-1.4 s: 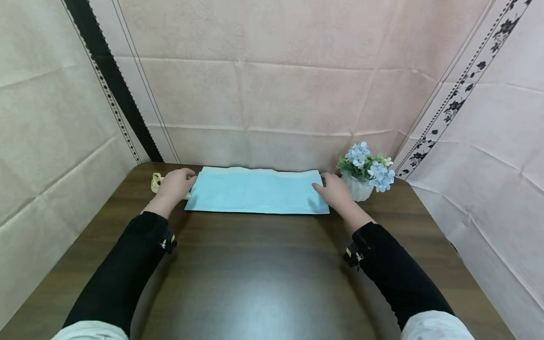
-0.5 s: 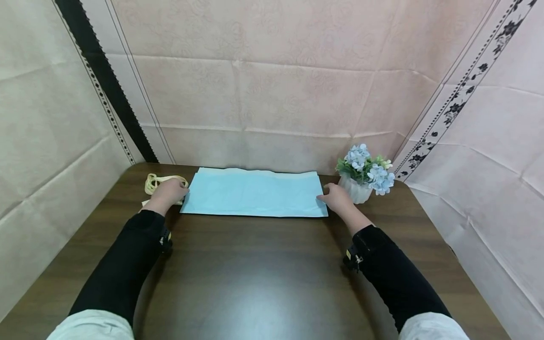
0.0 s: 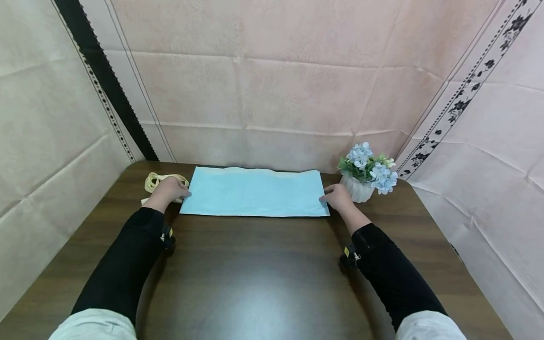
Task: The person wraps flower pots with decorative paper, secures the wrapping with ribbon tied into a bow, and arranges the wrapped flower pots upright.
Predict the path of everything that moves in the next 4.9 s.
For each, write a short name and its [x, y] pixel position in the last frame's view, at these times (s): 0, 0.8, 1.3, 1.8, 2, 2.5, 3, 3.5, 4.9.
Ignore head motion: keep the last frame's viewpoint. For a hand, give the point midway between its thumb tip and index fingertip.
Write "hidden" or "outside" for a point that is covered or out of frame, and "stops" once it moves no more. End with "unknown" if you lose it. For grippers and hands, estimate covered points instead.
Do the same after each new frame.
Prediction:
light blue wrapping paper: [256, 193] [256, 190] [256, 188] [256, 192] [256, 192] [256, 196] [257, 204] [257, 212] [258, 216]
left hand: [185, 197] [184, 194] [183, 192] [178, 193] [177, 193] [172, 199] [171, 210] [171, 222] [209, 212]
right hand: [320, 194] [322, 196] [324, 193] [329, 196] [329, 198] [330, 205] [331, 214] [334, 227] [310, 218]

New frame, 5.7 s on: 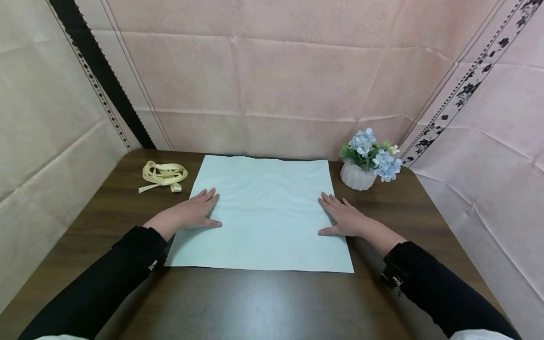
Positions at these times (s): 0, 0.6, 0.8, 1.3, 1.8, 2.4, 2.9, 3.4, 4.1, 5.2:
light blue wrapping paper: [264, 210] [269, 215] [269, 215] [269, 218] stops
white pot with blue flowers: [364, 166] [364, 166] [364, 166] [364, 166] [364, 166] [363, 167] [363, 168] [363, 168] [331, 177] [292, 179]
right hand: [316, 215] [325, 220] [336, 211] [363, 188] [363, 171] [360, 165] [363, 165] [360, 166] [330, 174] [290, 174]

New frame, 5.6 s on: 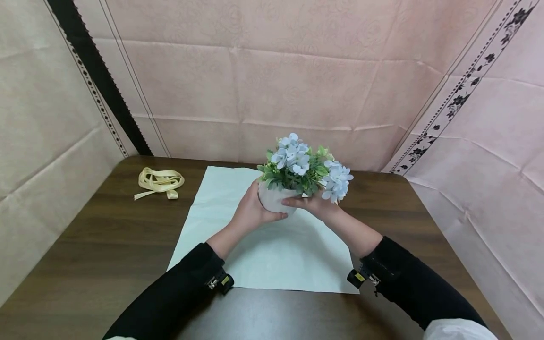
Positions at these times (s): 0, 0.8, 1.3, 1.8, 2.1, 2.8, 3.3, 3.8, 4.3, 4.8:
white pot with blue flowers: [289, 183] [285, 176] [296, 178] [292, 193] [301, 195] [312, 197] [314, 199] [326, 201] [328, 203] [329, 206]
left hand: [277, 195] [269, 191] [272, 193] [277, 197] [280, 196] [289, 194] [291, 195] [303, 196] stops

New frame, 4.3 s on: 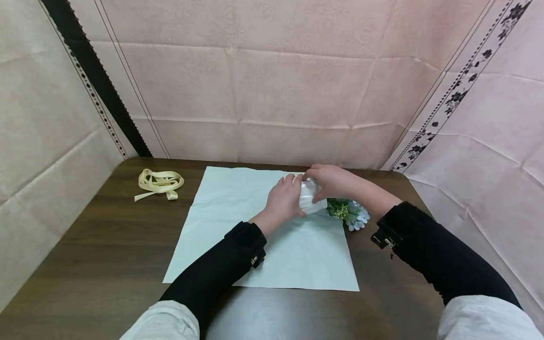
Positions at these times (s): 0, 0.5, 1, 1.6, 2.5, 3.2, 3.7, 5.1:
left hand: [301, 197] [302, 197] [305, 198] [298, 198] [261, 247] [257, 244] [217, 219] [183, 251]

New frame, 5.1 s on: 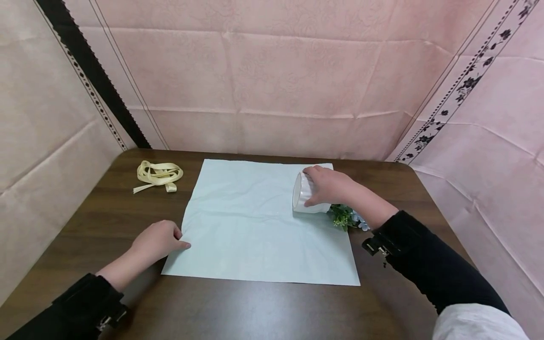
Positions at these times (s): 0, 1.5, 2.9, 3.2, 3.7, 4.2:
light blue wrapping paper: [264, 217] [263, 216] [273, 212] [277, 207] [288, 201] [296, 206]
left hand: [181, 245] [187, 223] [267, 229] [280, 241] [280, 250] [297, 257]
right hand: [302, 188] [273, 170] [259, 136] [276, 136] [298, 136] [315, 148]

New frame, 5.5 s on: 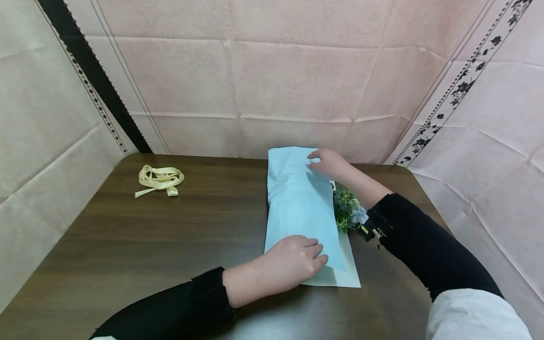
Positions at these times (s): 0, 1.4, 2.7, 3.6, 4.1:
light blue wrapping paper: [302, 210] [307, 216] [309, 217] stops
white pot with blue flowers: [343, 207] [357, 199] [355, 191] stops
left hand: [320, 258] [275, 268] [295, 284] [283, 198] [247, 159]
right hand: [306, 162] [304, 189] stops

